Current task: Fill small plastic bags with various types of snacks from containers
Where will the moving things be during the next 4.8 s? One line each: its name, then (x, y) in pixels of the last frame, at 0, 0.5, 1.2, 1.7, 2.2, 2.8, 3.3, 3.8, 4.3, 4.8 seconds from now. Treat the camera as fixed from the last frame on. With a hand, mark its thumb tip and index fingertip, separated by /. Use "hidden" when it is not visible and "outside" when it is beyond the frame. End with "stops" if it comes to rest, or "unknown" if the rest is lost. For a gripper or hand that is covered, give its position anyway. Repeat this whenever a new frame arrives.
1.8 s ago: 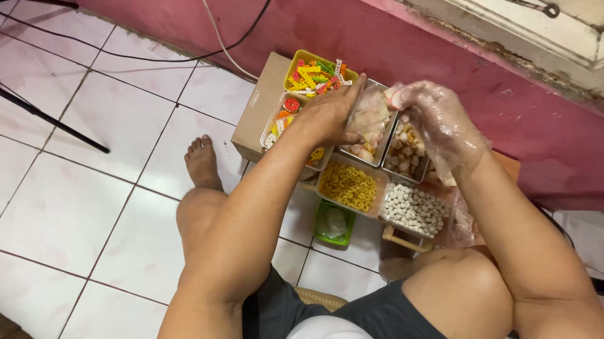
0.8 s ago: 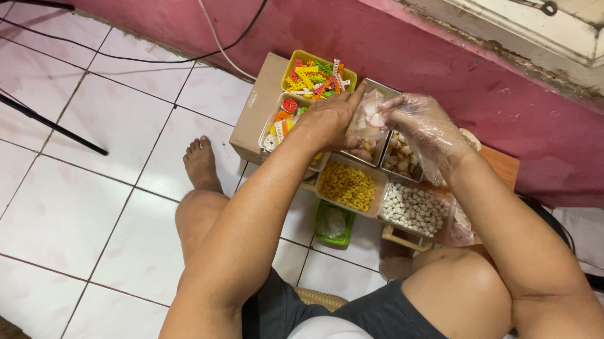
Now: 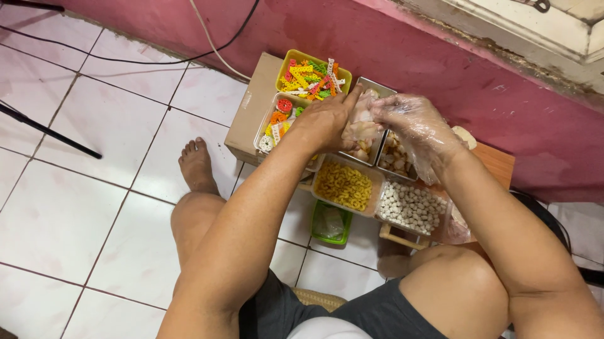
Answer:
large clear zip bag: (361, 122) (361, 122) (362, 120) (357, 107) (355, 105) (355, 106) (366, 118) (367, 117) (364, 116) (362, 115)
brown and white snack puff: hidden hidden hidden hidden hidden (416, 116) (376, 107) hidden hidden hidden
left hand: (354, 150)/(360, 84) (354, 149)/(359, 83) (353, 149)/(358, 82) (349, 138)/(347, 65) (349, 137)/(345, 65) (350, 142)/(348, 69) (362, 154)/(366, 84) (365, 151)/(366, 81) (364, 150)/(363, 79) (359, 145)/(361, 76)
right hand: (367, 112)/(371, 106) (372, 113)/(372, 102) (378, 103)/(378, 94) (407, 105)/(403, 98) (403, 140)/(400, 116) (409, 121)/(414, 115) (383, 114)/(382, 94) (416, 93)/(416, 97) (391, 132)/(391, 130) (410, 98)/(417, 94)

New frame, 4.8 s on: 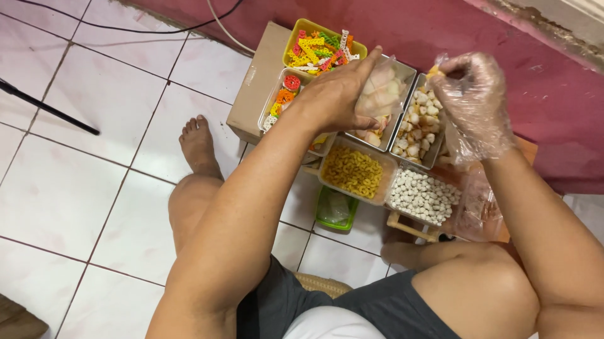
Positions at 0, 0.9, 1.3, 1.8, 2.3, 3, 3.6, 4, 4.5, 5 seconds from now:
large clear zip bag: (379, 94) (398, 81) (394, 91) (438, 139) (465, 199) (442, 267) (478, 185) (466, 145) (418, 145) (404, 184)
large cream cracker: hidden hidden hidden (539, 110) (419, 152) (412, 235) (479, 250) (443, 176) (409, 182) (385, 195)
left hand: (374, 129)/(380, 48) (389, 119)/(389, 14) (387, 124)/(385, 24) (421, 177)/(441, 71) (437, 213)/(439, 50) (374, 203)/outside (496, 275)/(481, 42) (431, 94)/(432, 33) (373, 88)/(395, 91) (345, 134)/(377, 132)
right hand: (435, 76)/(445, 71) (446, 139)/(450, 120) (485, 138)/(478, 122) (579, 103)/outside (569, 126)/(591, 116) (440, 196)/(433, 163) (425, 181)/(412, 188) (450, 171)/(443, 168) (421, 182)/(420, 176) (412, 195)/(411, 180)

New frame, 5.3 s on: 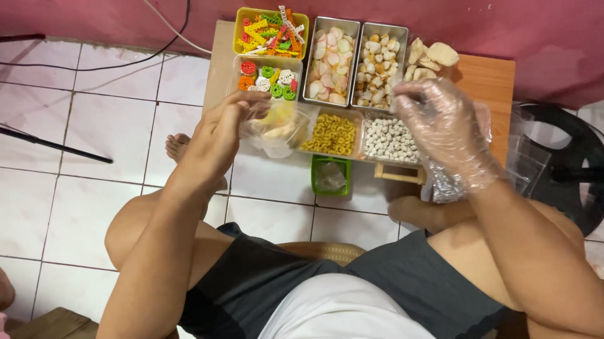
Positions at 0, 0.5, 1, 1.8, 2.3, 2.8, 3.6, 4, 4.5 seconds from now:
large clear zip bag: (278, 127) (275, 180) (275, 171) (284, 170) (280, 167) (281, 165) (283, 159) stops
small clear plastic bag: hidden hidden hidden hidden hidden (318, 171) (383, 101) (367, 113) (361, 112)
large cream cracker: (280, 130) (272, 188) (270, 172) (281, 169) hidden hidden hidden hidden hidden
left hand: (248, 108)/(277, 98) (262, 167)/(268, 156) (267, 157)/(271, 154) (277, 163)/(270, 147) (280, 152)/(264, 142) (273, 113)/(277, 100) (369, 112)/(373, 102) (354, 105)/(357, 109) (351, 98)/(355, 101)
right hand: (398, 102)/(394, 93) (542, 23)/(524, 31) (556, 141)/(540, 125) (330, 183)/(335, 180) (318, 171)/(324, 172) (328, 166)/(335, 170) (409, 86)/(406, 92) (384, 106)/(387, 98) (373, 107)/(381, 104)

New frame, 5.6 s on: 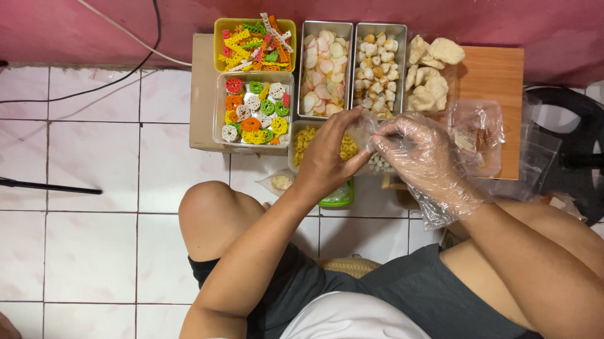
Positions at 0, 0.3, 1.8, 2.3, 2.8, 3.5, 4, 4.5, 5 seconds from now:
small clear plastic bag: (364, 135) (363, 134) (361, 148) (358, 145) (354, 144) (338, 139) (310, 125) (311, 134) (309, 138)
left hand: (372, 148)/(362, 112) (371, 146)/(362, 114) (372, 158)/(377, 126) (365, 156)/(368, 121) (361, 152)/(364, 120) (344, 148)/(346, 115) (317, 124)/(309, 100) (320, 139)/(316, 115) (319, 143)/(314, 117)
right hand: (376, 136)/(380, 135) (372, 140)/(376, 136) (363, 142)/(367, 140) (353, 144)/(357, 149) (359, 143)/(357, 139) (336, 135)/(339, 134) (335, 145)/(333, 133) (327, 154)/(327, 151) (323, 142)/(330, 145)

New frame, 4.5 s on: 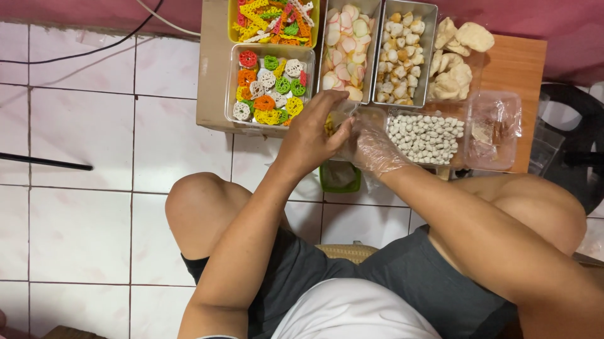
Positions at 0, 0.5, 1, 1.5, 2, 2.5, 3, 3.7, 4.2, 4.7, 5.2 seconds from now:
small clear plastic bag: (342, 118) (339, 121) (343, 125) (346, 126) (349, 131) (349, 131) (349, 131) (351, 130) stops
handful of yellow macaroni snacks: hidden hidden (359, 127) (364, 126) (367, 127) (366, 124) (366, 122) stops
left hand: (351, 124)/(350, 97) (349, 127)/(347, 100) (350, 132)/(349, 104) (350, 133)/(349, 106) (355, 137)/(356, 112) (357, 140)/(358, 113) (356, 139)/(357, 114) (356, 140)/(358, 114) (357, 140)/(359, 115) (360, 140)/(361, 115) (362, 139)/(362, 117)
right hand: (343, 140)/(341, 137) (343, 127)/(347, 130) (358, 139)/(355, 132) (364, 134)/(361, 124) (365, 132)/(362, 120) (365, 127)/(360, 116) (366, 130)/(360, 121) (367, 123)/(364, 112) (368, 122)/(364, 112) (373, 120)/(362, 104) (361, 128)/(356, 107)

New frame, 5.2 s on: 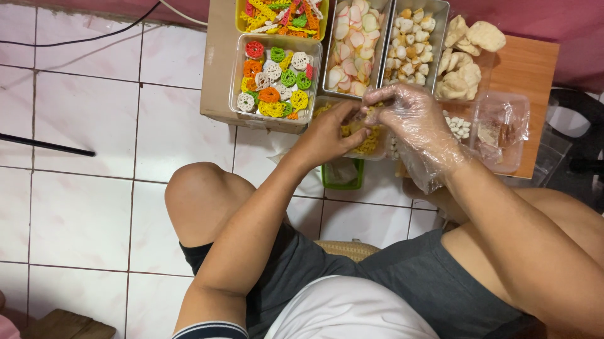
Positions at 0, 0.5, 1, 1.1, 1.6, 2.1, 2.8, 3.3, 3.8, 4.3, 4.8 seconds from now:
small clear plastic bag: (359, 121) (360, 122) (359, 122) (359, 121) (357, 122) (356, 122) (345, 116) (346, 118) (353, 125) stops
left hand: (366, 134)/(367, 110) (369, 134)/(369, 111) (367, 135)/(367, 110) (367, 134)/(368, 109) (365, 134)/(366, 108) (365, 134)/(366, 109) (354, 122)/(354, 95) (352, 127)/(354, 101) (356, 133)/(359, 109) (361, 136)/(363, 113) (362, 136)/(364, 111)
right hand: (366, 122)/(362, 100) (372, 120)/(368, 97) (373, 115)/(370, 102) (379, 113)/(373, 101) (381, 116)/(372, 103) (375, 115)/(368, 107) (357, 149)/(360, 131) (357, 132)/(358, 123) (370, 128)/(374, 117) (371, 126)/(371, 114) (382, 120)/(369, 108)

